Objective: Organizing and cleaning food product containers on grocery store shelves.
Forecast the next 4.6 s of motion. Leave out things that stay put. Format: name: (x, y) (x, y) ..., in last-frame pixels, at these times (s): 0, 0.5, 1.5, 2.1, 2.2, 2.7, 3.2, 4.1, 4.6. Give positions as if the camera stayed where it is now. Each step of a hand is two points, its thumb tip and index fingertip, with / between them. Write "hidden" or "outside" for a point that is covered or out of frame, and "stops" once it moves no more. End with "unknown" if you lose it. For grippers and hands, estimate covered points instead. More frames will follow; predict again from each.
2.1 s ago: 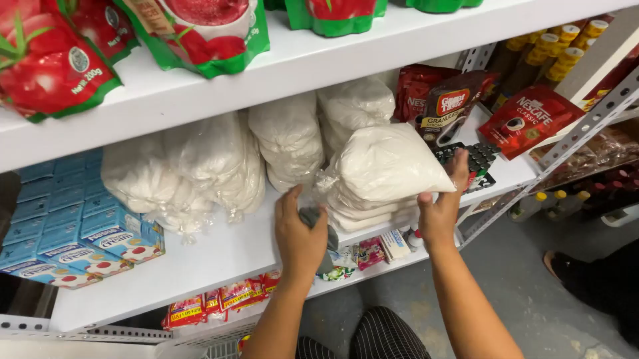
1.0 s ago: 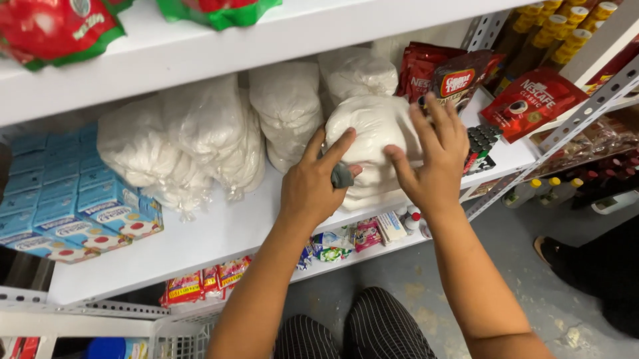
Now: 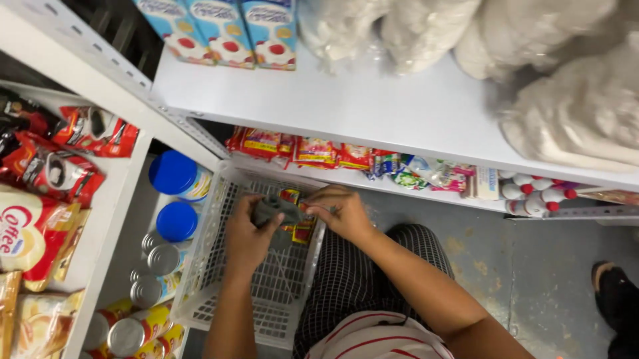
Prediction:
dark grey cleaning cloth: (274, 210) (269, 211) (276, 250) (299, 265) (294, 254) (350, 211) (340, 219) (337, 238) (321, 224)
red and yellow Datu Puti pouch: (300, 231) (300, 231) (285, 229) (323, 232) (337, 228) (336, 262) (335, 221) (322, 261) (321, 269)
left hand: (281, 215)/(264, 201) (268, 213)/(257, 201) (282, 227)/(282, 227) (310, 245)/(312, 224) (303, 233)/(298, 215) (356, 243)/(352, 209) (351, 259)/(341, 220) (332, 245)/(331, 221) (321, 236)/(322, 219)
right hand: (309, 209)/(309, 201) (298, 223)/(291, 209) (293, 225)/(295, 208) (328, 215)/(307, 216) (348, 202)/(320, 201) (392, 205)/(331, 187) (404, 211)/(324, 182) (317, 233)/(304, 233) (314, 247)/(301, 248)

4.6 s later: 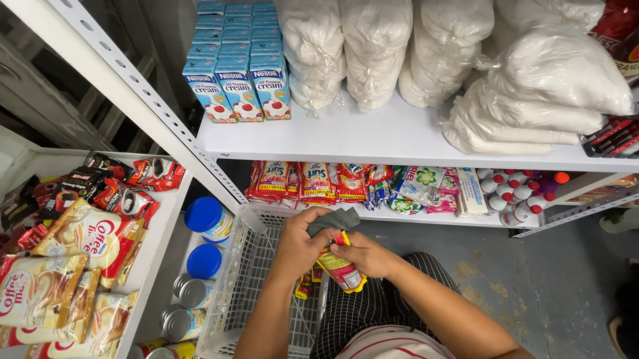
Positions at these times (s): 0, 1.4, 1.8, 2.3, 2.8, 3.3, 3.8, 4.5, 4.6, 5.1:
dark grey cleaning cloth: (334, 220) (333, 212) (356, 219) (369, 252) (343, 263) (309, 216) (376, 189) (358, 168) (333, 156) (381, 183)
red and yellow Datu Puti pouch: (340, 265) (346, 253) (351, 256) (369, 196) (351, 210) (370, 207) (387, 198) (358, 233) (359, 224) (369, 213)
left hand: (335, 230)/(335, 217) (333, 220)/(332, 207) (347, 226)/(345, 197) (355, 266)/(359, 238) (327, 233)/(337, 226) (310, 220)/(312, 212) (397, 233)/(387, 196) (358, 170)/(355, 182) (330, 158)/(341, 174) (398, 213)/(392, 180)
right hand: (332, 248)/(322, 253) (339, 243)/(333, 247) (353, 227)/(336, 225) (407, 173)/(383, 150) (407, 184)/(378, 158) (398, 179)/(362, 179) (416, 184)/(360, 183) (370, 208)/(343, 218) (377, 197)/(346, 203) (396, 182)/(369, 171)

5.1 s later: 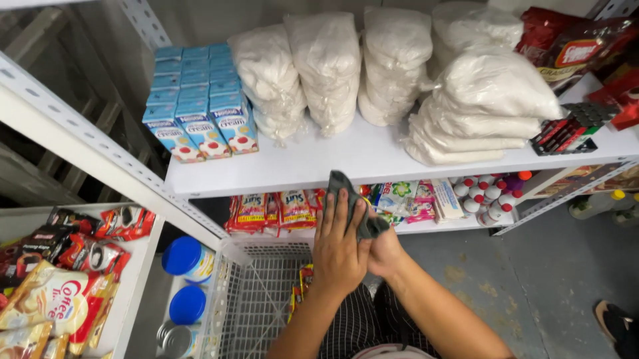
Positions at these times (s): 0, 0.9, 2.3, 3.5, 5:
dark grey cleaning cloth: (351, 204) (323, 247) (321, 246) (318, 211) (267, 135)
red and yellow Datu Puti pouch: (344, 234) (359, 209) (353, 210) (364, 223) (387, 222)
left hand: (371, 233)/(362, 200) (324, 243)/(326, 220) (329, 236)/(313, 236) (322, 198)/(323, 195) (279, 144)/(261, 127)
right hand: (367, 201)/(341, 192) (386, 188)/(348, 185) (378, 193)/(357, 189) (384, 199)/(365, 209) (409, 196)/(390, 213)

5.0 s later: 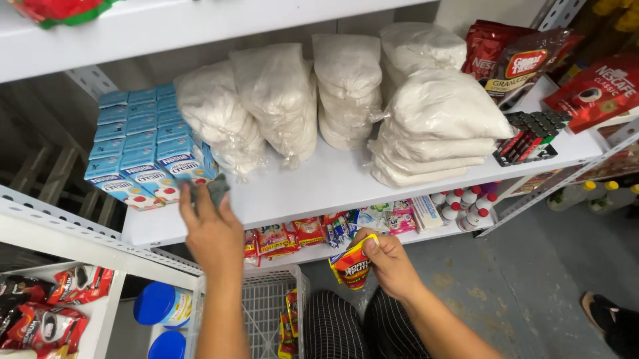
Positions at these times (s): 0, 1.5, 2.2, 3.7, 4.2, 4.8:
dark grey cleaning cloth: (214, 189) (323, 185) (320, 181) (264, 332) (307, 335) (293, 356)
red and yellow Datu Puti pouch: (354, 262) (327, 146) (327, 145) (303, 167) stops
red and yellow Datu Puti pouch: hidden hidden hidden (280, 320) (295, 309) (280, 323)
left hand: (228, 197)/(206, 181) (316, 163)/(313, 157) (318, 159)/(312, 156) (259, 333)/(259, 320) (303, 319)/(306, 306) (291, 344)/(292, 334)
right hand: (369, 240)/(354, 257) (343, 155)/(343, 138) (337, 161)/(347, 133) (292, 302)/(284, 296) (296, 326)/(287, 313) (295, 323)/(292, 307)

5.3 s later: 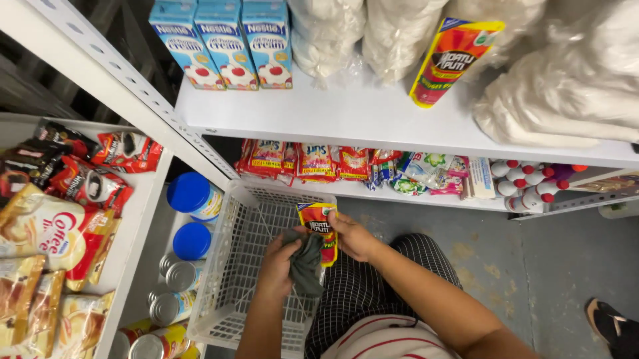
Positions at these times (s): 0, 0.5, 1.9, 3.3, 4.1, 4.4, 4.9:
dark grey cleaning cloth: (306, 259) (327, 210) (342, 184) (307, 243) (346, 178) (335, 174) (289, 161)
red and yellow Datu Puti pouch: (319, 232) hidden (354, 177) (341, 193) (337, 228) (335, 242) (337, 203)
left hand: (298, 242)/(302, 230) (358, 243)/(337, 203) (350, 209)/(339, 172) (318, 239)/(316, 218) (362, 195)/(346, 153) (334, 169)/(326, 172) (294, 163)/(295, 150)
right hand: (331, 213)/(309, 215) (366, 195)/(317, 202) (359, 175)/(329, 174) (365, 164)/(326, 164) (383, 199)/(323, 185) (353, 218)/(313, 194) (353, 182)/(328, 173)

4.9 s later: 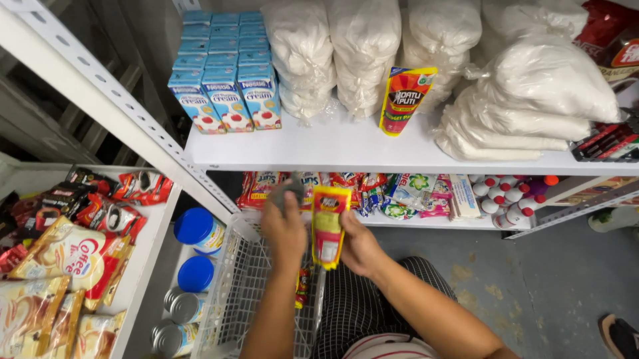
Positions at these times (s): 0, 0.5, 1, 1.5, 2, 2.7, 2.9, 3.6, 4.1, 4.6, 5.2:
dark grey cleaning cloth: (287, 193) (318, 234) (321, 239) (342, 219) (370, 178) (382, 145) (383, 144) (380, 143) (286, 231) (288, 307) (308, 311)
red and yellow Datu Puti pouch: (329, 226) (347, 201) (343, 200) (378, 183) (403, 153) (411, 119) (412, 117) (411, 115) (405, 131) stops
left hand: (290, 194)/(292, 184) (325, 246)/(313, 220) (331, 239)/(311, 228) (345, 225)/(339, 206) (376, 170)/(371, 161) (389, 141)/(382, 136) (388, 141)/(381, 135) (384, 143)/(378, 134) (297, 227)/(289, 224) (297, 305)/(281, 303) (312, 308)/(304, 308)
right hand: (344, 210)/(322, 205) (372, 187)/(339, 180) (374, 188)/(338, 175) (403, 201)/(390, 164) (418, 171)/(427, 137) (419, 137)/(417, 115) (419, 138)/(416, 114) (414, 146)/(413, 122) (338, 221)/(334, 215) (304, 269)/(300, 264) (304, 265)/(299, 263)

